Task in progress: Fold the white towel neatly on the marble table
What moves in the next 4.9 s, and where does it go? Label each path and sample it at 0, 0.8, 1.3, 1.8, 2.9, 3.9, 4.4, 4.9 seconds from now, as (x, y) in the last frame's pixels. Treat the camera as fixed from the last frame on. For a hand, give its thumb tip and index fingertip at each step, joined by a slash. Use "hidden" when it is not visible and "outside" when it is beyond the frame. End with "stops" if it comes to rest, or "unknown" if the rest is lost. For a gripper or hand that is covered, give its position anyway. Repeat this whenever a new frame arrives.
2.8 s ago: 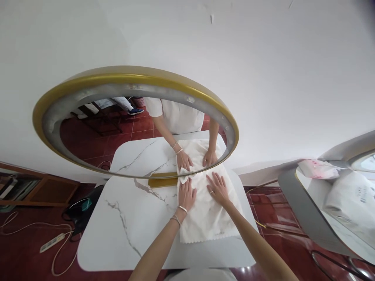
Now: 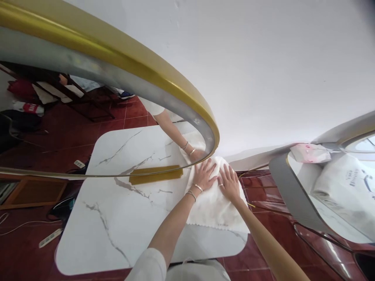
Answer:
white towel: (215, 196) (211, 187) (215, 225) (186, 223) (191, 222) (146, 222) (163, 221) (154, 224)
left hand: (218, 178)/(217, 165) (207, 166)/(210, 158) (218, 214)/(220, 199) (181, 210)/(182, 197) (168, 191)/(165, 188) (145, 199)/(145, 186) (161, 202)/(159, 188) (137, 235)/(140, 220)
right hand: (220, 179)/(220, 167) (210, 170)/(208, 161) (219, 240)/(224, 222) (192, 229)/(188, 216) (202, 191)/(201, 189) (153, 193)/(153, 181) (166, 198)/(172, 184) (138, 259)/(138, 232)

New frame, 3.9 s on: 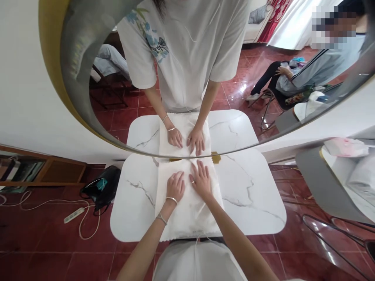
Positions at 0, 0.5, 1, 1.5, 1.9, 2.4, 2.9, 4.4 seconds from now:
white towel: (188, 201) (203, 201) (195, 202) (222, 199) (194, 198) (169, 188) (158, 179) (157, 201)
left hand: (183, 180)/(182, 169) (198, 184)/(196, 171) (180, 211)/(181, 199) (207, 217)/(206, 201) (182, 215)/(181, 201) (163, 172)/(161, 161) (150, 160)/(150, 151) (153, 194)/(153, 180)
right hand: (191, 175)/(191, 164) (204, 180)/(210, 168) (184, 231)/(183, 209) (223, 190)/(232, 179) (196, 177)/(197, 175) (166, 172)/(169, 161) (154, 160)/(160, 151) (161, 206)/(158, 192)

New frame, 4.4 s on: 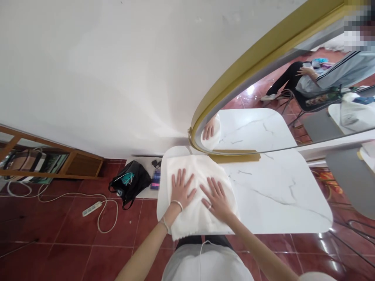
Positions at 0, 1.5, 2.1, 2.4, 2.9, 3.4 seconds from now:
white towel: (199, 195) (227, 214) (236, 222) (240, 225) (279, 224) (275, 187)
left hand: (194, 188)/(194, 174) (197, 185)/(198, 182) (208, 199)/(210, 201) (210, 199)/(213, 202) (226, 204)/(221, 202) (208, 193)/(203, 194)
right hand: (203, 200)/(200, 187) (220, 192)/(217, 186) (222, 195)/(215, 195) (250, 184)/(248, 185) (315, 178)/(310, 178) (342, 168)/(327, 164)

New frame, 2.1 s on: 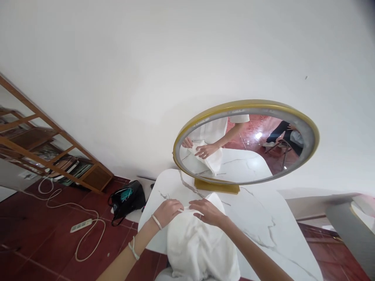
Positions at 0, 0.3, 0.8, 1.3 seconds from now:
white towel: (201, 239) (201, 238) (220, 227) (213, 192)
left hand: (181, 209)/(184, 214) (179, 204)/(182, 208) (181, 197)/(181, 198) (172, 186)/(170, 188)
right hand: (195, 213)/(190, 211) (220, 206)/(219, 209) (255, 200)/(256, 202) (251, 184)/(254, 186)

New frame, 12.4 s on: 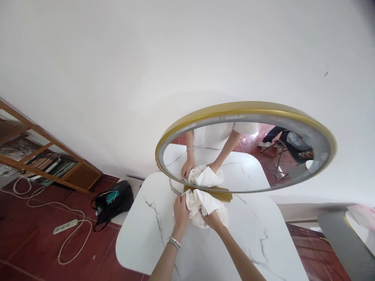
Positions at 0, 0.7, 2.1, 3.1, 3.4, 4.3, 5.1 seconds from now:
white towel: (205, 208) (203, 208) (215, 214) outside outside (264, 248) (253, 231)
left hand: (185, 207)/(187, 196) (189, 205)/(189, 195) (178, 206)/(176, 209) outside (247, 233)/(246, 230) (226, 204)/(229, 201) (240, 196)/(231, 187)
right hand: (200, 205)/(202, 197) (221, 204)/(216, 200) (251, 201)/(250, 202) outside outside (264, 226)/(264, 214) (247, 209)/(247, 196)

